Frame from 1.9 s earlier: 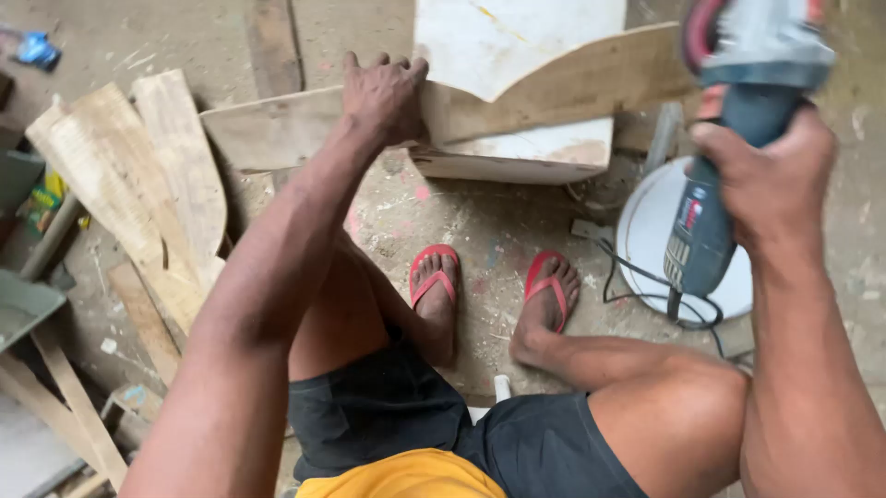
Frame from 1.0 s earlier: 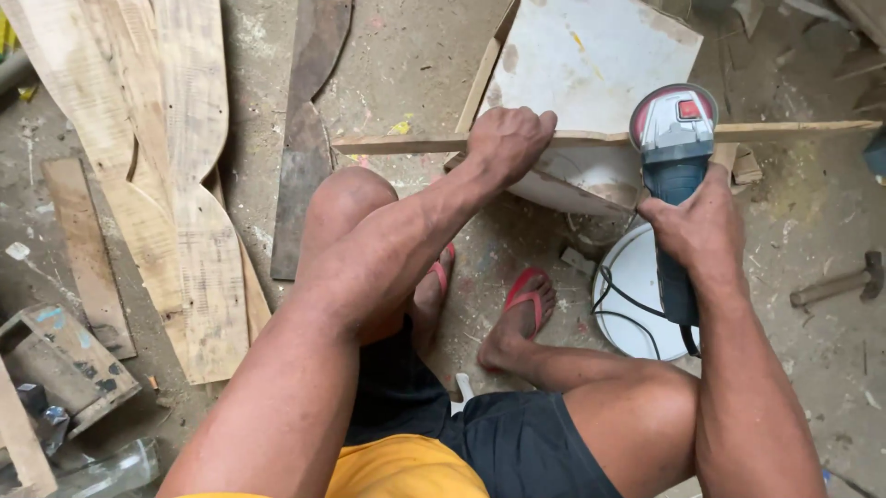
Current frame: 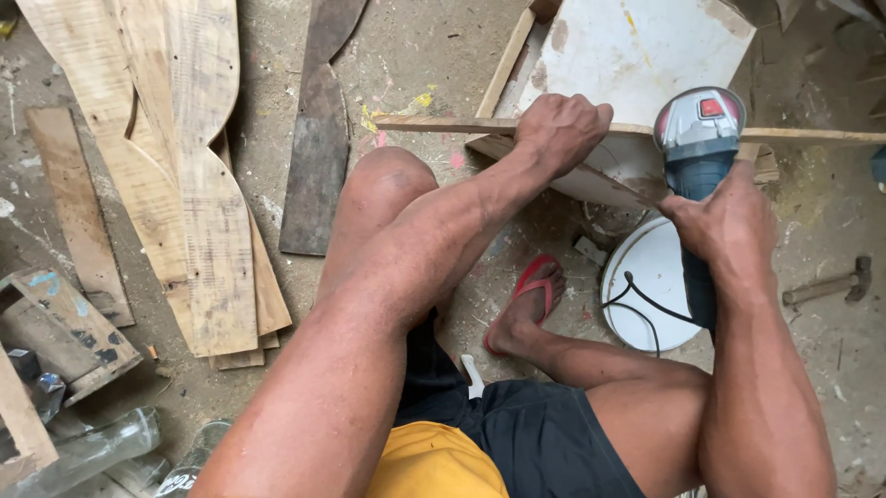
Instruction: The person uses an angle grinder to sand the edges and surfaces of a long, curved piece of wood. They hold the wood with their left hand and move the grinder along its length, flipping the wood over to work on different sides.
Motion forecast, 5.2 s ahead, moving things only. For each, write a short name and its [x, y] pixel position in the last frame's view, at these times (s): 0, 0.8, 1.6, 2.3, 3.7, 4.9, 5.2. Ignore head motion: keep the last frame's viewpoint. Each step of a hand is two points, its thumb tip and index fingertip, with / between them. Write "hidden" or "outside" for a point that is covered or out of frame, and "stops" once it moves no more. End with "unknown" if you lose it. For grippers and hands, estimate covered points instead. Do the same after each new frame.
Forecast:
blue and silver angle grinder: [699, 184] [743, 192] [714, 187] [707, 186] [796, 223] [813, 190] [811, 197]
right hand: [670, 204]/[715, 190] [706, 216]/[759, 195] [687, 212]/[732, 195] [678, 212]/[722, 193] [767, 228]/[774, 209] [782, 200]/[820, 182] [777, 205]/[796, 183]

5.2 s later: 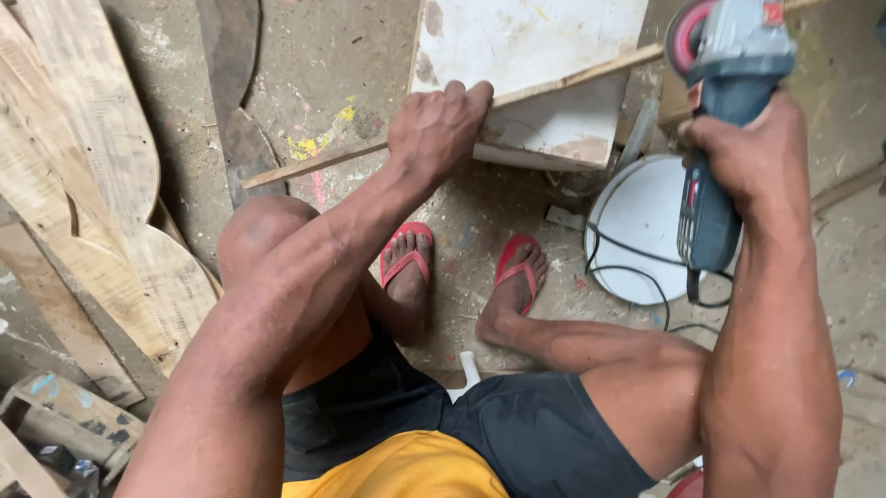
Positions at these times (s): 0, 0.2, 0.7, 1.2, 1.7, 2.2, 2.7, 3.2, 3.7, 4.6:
blue and silver angle grinder: [728, 113] [760, 103] [781, 102] [822, 151] [847, 221] [695, 138] [671, 109] [653, 101] [671, 97] [637, 109]
long curved wooden plank: [534, 91] [536, 88] [549, 84] [547, 85] [547, 78] [571, 72] [572, 71] [576, 68] [572, 74] [568, 73]
left hand: [463, 104]/[462, 112] [462, 105]/[460, 112] [471, 105]/[461, 108] [459, 107]/[461, 57] [456, 68]/[460, 25] [470, 66]/[479, 59] [489, 58]/[491, 70] [491, 54]/[495, 67] [501, 54]/[497, 68] [492, 55]/[493, 68]
right hand: [696, 132]/[711, 103] [738, 112]/[751, 102] [753, 128]/[778, 94] [806, 153]/[810, 144] [812, 226]/[832, 205] [663, 159]/[702, 145] [642, 130]/[690, 112] [626, 131]/[679, 105] [634, 126]/[691, 95] [615, 143]/[660, 112]

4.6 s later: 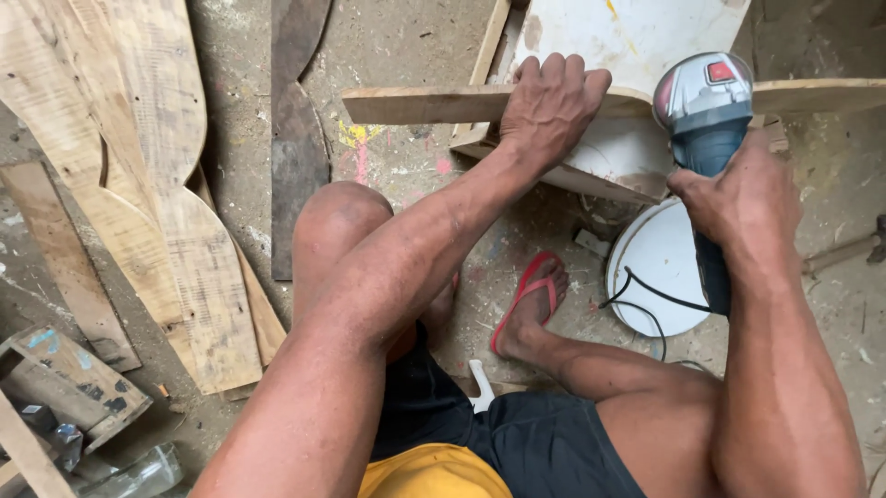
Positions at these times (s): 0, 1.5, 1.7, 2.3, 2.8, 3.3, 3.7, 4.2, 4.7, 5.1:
blue and silver angle grinder: [707, 152] [808, 203] [782, 197] [753, 178] [761, 179] [759, 177] [759, 194] [840, 207] outside outside
long curved wooden plank: [647, 105] [560, 104] [555, 103] [574, 110] [573, 106] [579, 109] [573, 113] [567, 117] [555, 120] [573, 112]
left hand: [570, 73]/[570, 87] [466, 74]/[484, 31] [457, 68]/[477, 37] [481, 70]/[484, 64] [477, 75]/[486, 63] [483, 77]/[490, 67] [480, 75]/[487, 67] [472, 79]/[475, 77] [483, 101]/[478, 70] [503, 85]/[511, 49]
right hand: [680, 182]/[730, 159] [781, 203]/[813, 194] [750, 199]/[780, 190] [721, 191]/[728, 180] [730, 188]/[740, 183] [732, 185]/[736, 180] [730, 200]/[729, 186] [818, 204]/[828, 196] outside outside

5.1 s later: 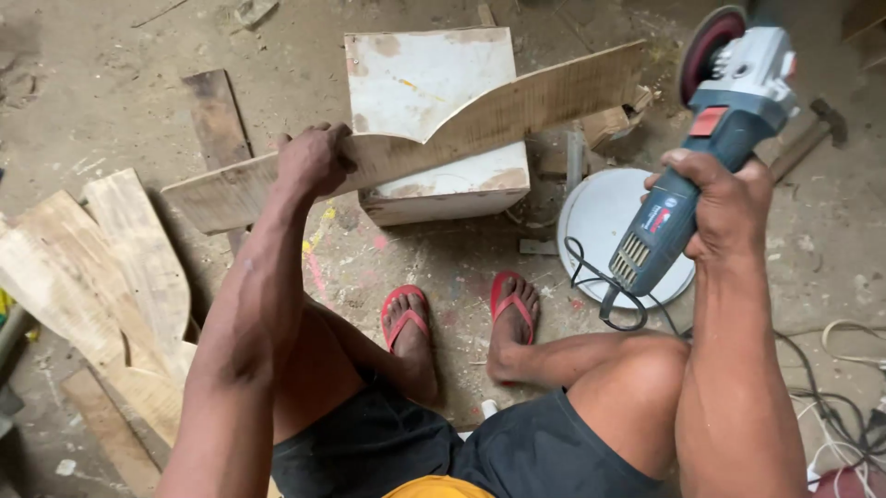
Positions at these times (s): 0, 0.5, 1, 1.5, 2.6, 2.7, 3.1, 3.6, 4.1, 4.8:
blue and silver angle grinder: [706, 155] [568, 166] [466, 151] [461, 152] [558, 108] [574, 104] [655, 99] [731, 127] [520, 120] [451, 128]
long curved wooden plank: [422, 155] [424, 159] [422, 149] [429, 148] [418, 152] [417, 153] [421, 157] [431, 166] [428, 135] [422, 133]
left hand: [354, 166]/[348, 140] [362, 183]/[342, 150] [353, 165]/[345, 136] [357, 165]/[350, 134] [349, 166]/[342, 134] [348, 168]/[338, 136] [355, 168]/[339, 144] [364, 173]/[350, 153] [352, 145]/[353, 133] [360, 136]/[362, 141]
right hand: [679, 159]/[688, 153] [551, 193]/[587, 165] [470, 187]/[482, 137] [467, 187]/[476, 135] [543, 131]/[558, 116] [559, 128]/[562, 112] [636, 111]/[651, 105] [704, 131]/[718, 110] [518, 163]/[535, 108] [453, 168]/[469, 127]

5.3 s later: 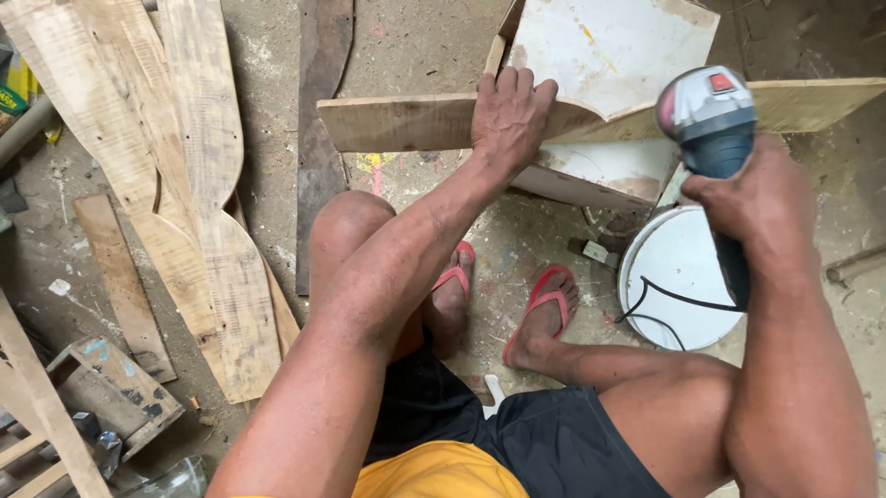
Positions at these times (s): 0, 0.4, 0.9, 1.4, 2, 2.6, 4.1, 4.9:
blue and silver angle grinder: [716, 152] [807, 188] [728, 202] [648, 182] [701, 201] [687, 200] [717, 206] [692, 197]
left hand: [530, 99]/[532, 102] [527, 103]/[529, 108] [524, 140]/[537, 115] [542, 151]/[536, 135] [538, 140]/[542, 129] [537, 159]/[538, 133] [541, 149]/[534, 141] [536, 145]/[530, 138]
right hand: [686, 200]/[732, 160] [773, 197]/[790, 186] [697, 236]/[741, 208] [627, 210]/[678, 180] [669, 216]/[715, 217] [649, 220]/[683, 214] [682, 236]/[730, 225] [670, 227]/[713, 214]

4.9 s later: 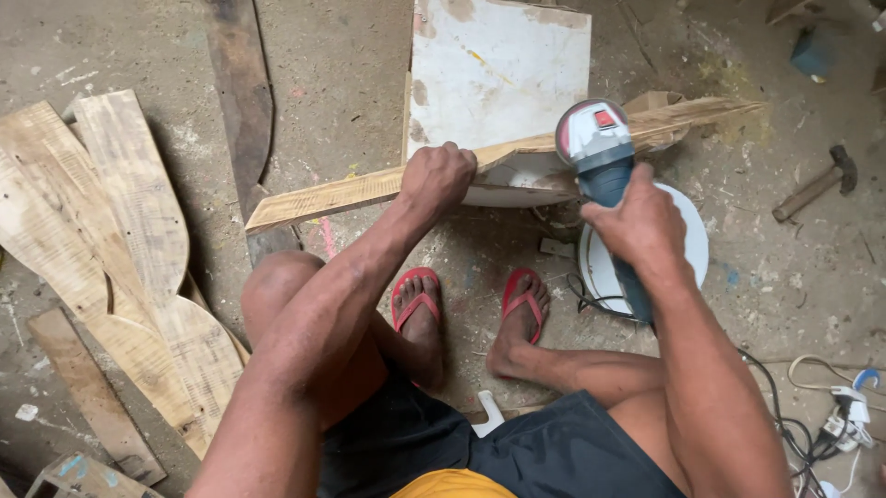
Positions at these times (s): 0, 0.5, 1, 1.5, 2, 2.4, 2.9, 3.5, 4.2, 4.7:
blue and silver angle grinder: [604, 180] [732, 174] [811, 162] [733, 198] [555, 209] [635, 221] [786, 212] [632, 230] [552, 208] [724, 242]
left hand: [459, 166]/[452, 160] [455, 168]/[444, 172] [447, 174]/[455, 159] [456, 182]/[473, 154] [455, 194]/[463, 163] [452, 198]/[460, 165] [449, 195]/[467, 163] [465, 191]/[473, 161] [453, 179]/[456, 165] [456, 199]/[461, 161]
right hand: [591, 213]/[629, 190] [709, 194]/[733, 182] [788, 171]/[803, 159] [706, 219]/[735, 202] [541, 235]/[574, 207] [607, 241]/[636, 229] [764, 216]/[780, 213] [600, 249]/[632, 242] [532, 239]/[577, 207] [705, 242]/[720, 235]

